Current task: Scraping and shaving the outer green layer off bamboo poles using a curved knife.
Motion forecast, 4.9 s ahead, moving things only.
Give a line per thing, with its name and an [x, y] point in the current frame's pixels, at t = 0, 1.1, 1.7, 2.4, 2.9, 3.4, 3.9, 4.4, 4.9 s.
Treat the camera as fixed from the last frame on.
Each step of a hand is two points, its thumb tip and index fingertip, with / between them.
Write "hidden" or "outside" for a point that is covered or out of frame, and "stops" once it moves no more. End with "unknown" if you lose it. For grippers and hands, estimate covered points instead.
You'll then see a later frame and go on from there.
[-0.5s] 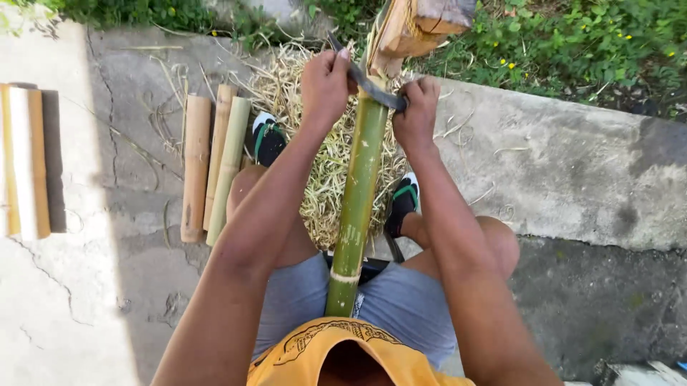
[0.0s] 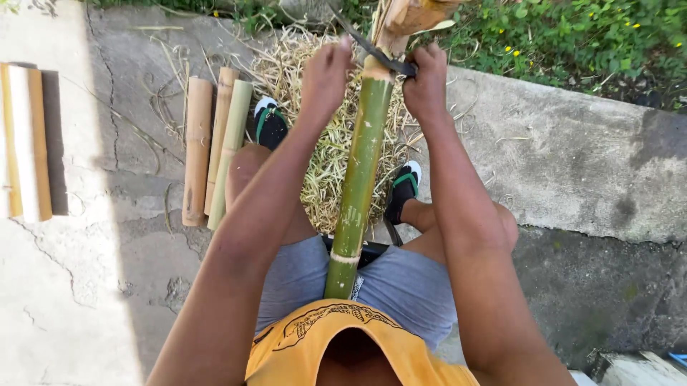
long green bamboo pole: [360, 177] [360, 177] [360, 177] [360, 177] [351, 174] [327, 172] [339, 168] [335, 174] [346, 187]
curved knife with black handle: [380, 56] [378, 63] [379, 53] [382, 49] [459, 151] [479, 150] [481, 153] [475, 157] [471, 150]
left hand: [345, 39]/[347, 67] [351, 36]/[353, 59] [355, 22]/[365, 41] [348, 35]/[358, 54] [377, 140]/[342, 113] [348, 157]/[320, 126] [353, 139]/[322, 108] [359, 148]/[336, 117] [372, 165]/[352, 128]
right hand: [416, 69]/[412, 61] [419, 79]/[415, 69] [415, 69]/[410, 63] [416, 66]/[412, 60] [443, 158]/[452, 151] [457, 168]/[466, 164] [458, 171]/[466, 168] [456, 168]/[463, 165] [451, 163]/[459, 159]

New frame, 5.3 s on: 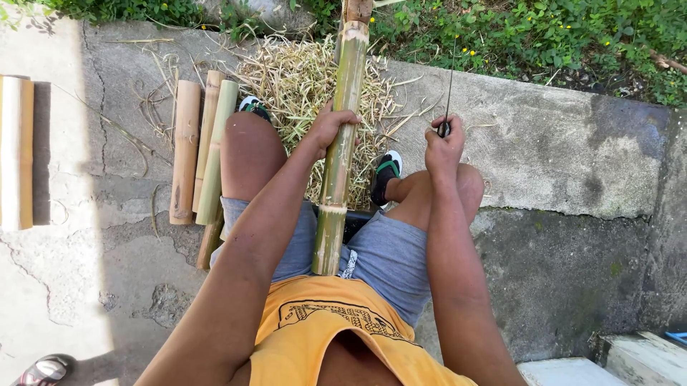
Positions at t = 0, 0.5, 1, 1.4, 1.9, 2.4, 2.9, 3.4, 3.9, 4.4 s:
curved knife with black handle: [447, 113] [400, 94] [363, 54] [361, 49] [361, 43] [364, 46] [362, 44] [362, 49] [363, 35] [365, 44]
left hand: [357, 118]/[349, 105] [359, 118]/[335, 88] [334, 24]/[339, 42] [329, 23]/[340, 38] [332, 10]/[341, 24] [335, 13]/[344, 30] [328, 14]/[339, 30] [326, 19]/[335, 26] [324, 16]/[335, 26] [331, 12]/[340, 28]
right hand: [429, 129]/[437, 123] [425, 113]/[424, 103] [401, 68]/[395, 57] [398, 61]/[395, 54] [397, 59]/[393, 50] [398, 52]/[396, 48] [397, 53]/[394, 45] [401, 53]/[396, 49] [400, 45]/[396, 42] [401, 59]/[395, 52]

